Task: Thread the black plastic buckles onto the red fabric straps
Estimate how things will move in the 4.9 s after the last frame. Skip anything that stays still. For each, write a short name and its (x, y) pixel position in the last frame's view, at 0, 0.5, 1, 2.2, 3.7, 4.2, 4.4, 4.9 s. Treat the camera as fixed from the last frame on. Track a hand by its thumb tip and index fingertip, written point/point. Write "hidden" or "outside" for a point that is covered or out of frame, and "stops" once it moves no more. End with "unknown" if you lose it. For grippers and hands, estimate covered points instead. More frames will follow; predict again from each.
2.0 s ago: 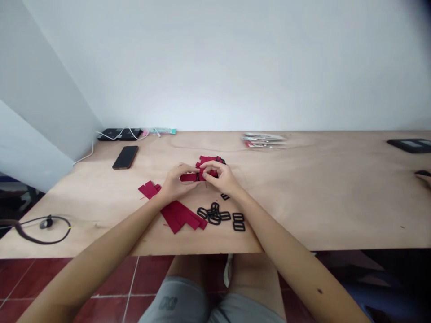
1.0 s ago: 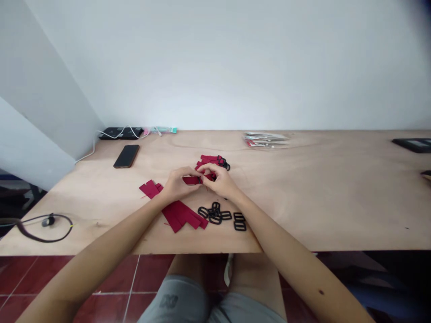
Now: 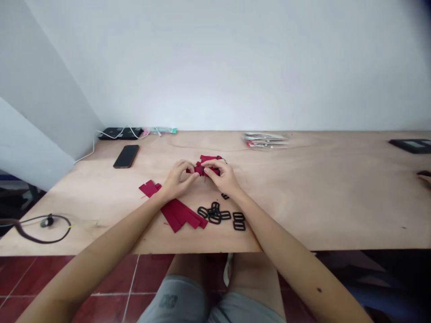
red fabric strap with buckles: (199, 170) (204, 176) (202, 179) (209, 169) hidden hidden hidden hidden
red fabric strap: hidden hidden hidden (167, 212) (157, 201) (170, 184) (176, 182) (178, 175)
black plastic buckle: (225, 196) (225, 196) (225, 196) (225, 196) (225, 197) (227, 198) (226, 195) (215, 169)
left hand: (198, 173)/(194, 175) (197, 176)/(195, 178) (194, 178)/(192, 180) (190, 175)/(187, 178) (169, 205)/(172, 202) (188, 187)/(192, 186) (197, 184)/(197, 184) (195, 172)/(200, 170)
right hand: (205, 169)/(202, 166) (199, 176)/(193, 172) (198, 184)/(195, 179) (214, 167)/(214, 163) (226, 197)/(223, 193) (225, 198)/(223, 192) (224, 192)/(222, 191) (216, 171)/(216, 167)

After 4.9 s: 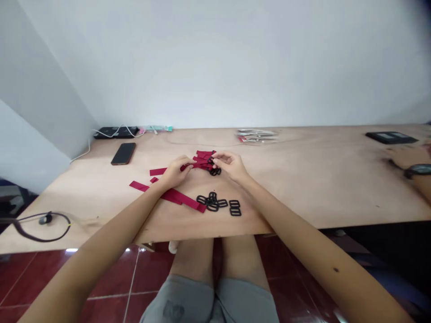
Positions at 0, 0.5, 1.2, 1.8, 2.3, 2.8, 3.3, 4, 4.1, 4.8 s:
red fabric strap: (176, 169) (178, 168) (179, 168) (196, 162) (197, 164) stops
black plastic buckle: (211, 161) (196, 164) (193, 165) (190, 166) (190, 165) (190, 165) (191, 167) (191, 166) (190, 168) hidden
left hand: (192, 166)/(197, 164) (193, 163)/(194, 163) (193, 164)/(194, 159) (193, 170)/(194, 161) (194, 169)/(194, 161) (193, 169)/(195, 160) (191, 170)/(196, 162) (192, 171)/(195, 163) (193, 170)/(197, 163) (199, 174)/(202, 168)
right hand: (212, 163)/(212, 160) (198, 161)/(197, 160) (195, 163)/(197, 166) (213, 152)/(214, 156) (203, 155)/(204, 157) (200, 160)/(200, 161) (199, 162)/(199, 164) (197, 165)/(195, 161) (195, 168)/(195, 159) (194, 173)/(194, 160)

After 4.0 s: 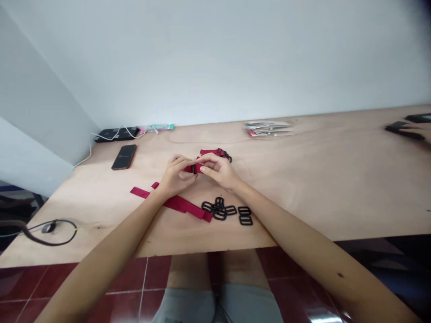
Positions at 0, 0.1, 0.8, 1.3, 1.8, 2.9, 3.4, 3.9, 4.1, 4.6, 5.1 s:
black plastic buckle: hidden hidden hidden hidden hidden (208, 180) (211, 167) (209, 172) (209, 168) (209, 166) (207, 173)
left hand: (195, 173)/(198, 165) (196, 173)/(200, 165) (203, 178)/(205, 170) (200, 176)/(204, 168) (193, 175)/(199, 171) (185, 170)/(195, 166) (194, 170)/(194, 172) (192, 170)/(199, 169) (194, 171)/(198, 171) (195, 170)/(197, 172) (194, 170)/(195, 174)
right hand: (199, 168)/(197, 163) (198, 172)/(198, 161) (197, 177)/(196, 162) (198, 173)/(199, 170) (198, 174)/(203, 177) (206, 185)/(211, 189) (208, 168)/(207, 170) (206, 173)/(204, 169) (206, 170)/(204, 166) (207, 170)/(203, 162) (205, 174)/(205, 170)

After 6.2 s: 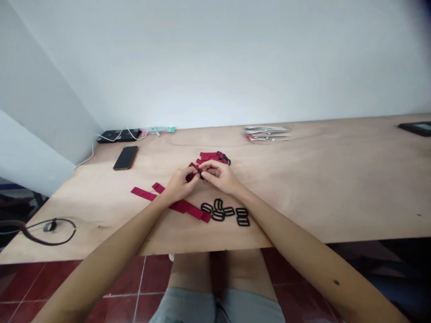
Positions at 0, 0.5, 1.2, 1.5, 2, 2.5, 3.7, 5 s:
red fabric strap: (194, 171) (203, 170) (207, 174) (207, 176) (204, 175) (199, 173) stops
left hand: (199, 175)/(198, 181) (193, 178)/(197, 169) (202, 181)/(202, 170) (202, 179)/(198, 168) (204, 180)/(201, 168) (205, 177)/(202, 169) (203, 179)/(202, 168) (207, 180)/(203, 169)
right hand: (201, 176)/(199, 169) (214, 164)/(213, 163) (211, 165)/(211, 159) (209, 166)/(209, 161) (203, 174)/(201, 166) (198, 183)/(206, 172) (206, 167)/(206, 163) (205, 172)/(200, 163)

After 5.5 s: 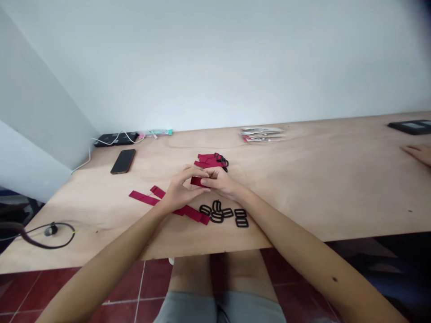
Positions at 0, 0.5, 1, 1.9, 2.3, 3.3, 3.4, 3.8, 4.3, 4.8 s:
red fabric strap: (198, 181) (208, 165) (207, 160) (211, 161) (211, 161) hidden hidden hidden hidden hidden
red fabric strap: (182, 207) (182, 207) (182, 207) (192, 175) (193, 174) (190, 169) (190, 169) (190, 170) (191, 170) (196, 172)
black plastic buckle: (228, 214) (228, 214) (228, 214) (228, 214) (228, 214) (208, 166) (205, 169) (210, 166) (206, 169) (203, 171)
left hand: (210, 190)/(208, 177) (192, 168)/(195, 165) (189, 222)/(195, 206) (201, 175)/(206, 176) (200, 175)/(205, 175) (200, 170)/(202, 171) (201, 171)/(203, 173) (199, 169)/(201, 172) (199, 169)/(202, 173) (203, 177)/(205, 166)
right hand: (199, 182)/(199, 183) (216, 153)/(217, 160) (213, 156)/(213, 159) (215, 205)/(210, 198) (218, 200)/(217, 198) (208, 164)/(209, 163) (206, 168)/(208, 165) (211, 166)/(212, 163) (209, 167)/(208, 166) (204, 170)/(207, 174)

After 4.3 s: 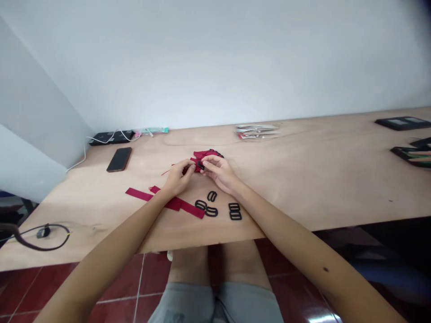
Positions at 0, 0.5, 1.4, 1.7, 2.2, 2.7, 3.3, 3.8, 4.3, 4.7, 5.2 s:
red fabric strap: (187, 167) (192, 168) (200, 169) (200, 167) (199, 168) (201, 171) (193, 172) (195, 169) (195, 169) (199, 169) (194, 174)
black plastic buckle: (201, 165) (198, 167) (195, 169) (196, 168) (196, 168) (188, 168) (178, 169) hidden hidden hidden hidden
black plastic buckle: (211, 196) (211, 196) (211, 196) (211, 196) (211, 196) (211, 196) (211, 196) (212, 196) (214, 197) (211, 169) (203, 173)
left hand: (195, 166)/(197, 169) (198, 173)/(201, 163) (197, 174)/(202, 164) (197, 172)/(199, 162) (197, 173)/(199, 162) (204, 178)/(210, 168) (183, 175)/(191, 170) (191, 172)/(194, 175) (193, 170)/(189, 178) (194, 172)/(196, 175) (198, 172)/(198, 176)
right hand: (203, 163)/(203, 162) (199, 166)/(202, 170) (208, 160)/(208, 157) (205, 164)/(203, 160) (202, 167)/(199, 164) (198, 179)/(197, 162) (203, 175)/(207, 178) (212, 201)/(209, 194) (216, 205)/(211, 197) (211, 168)/(210, 164) (204, 172)/(203, 167)

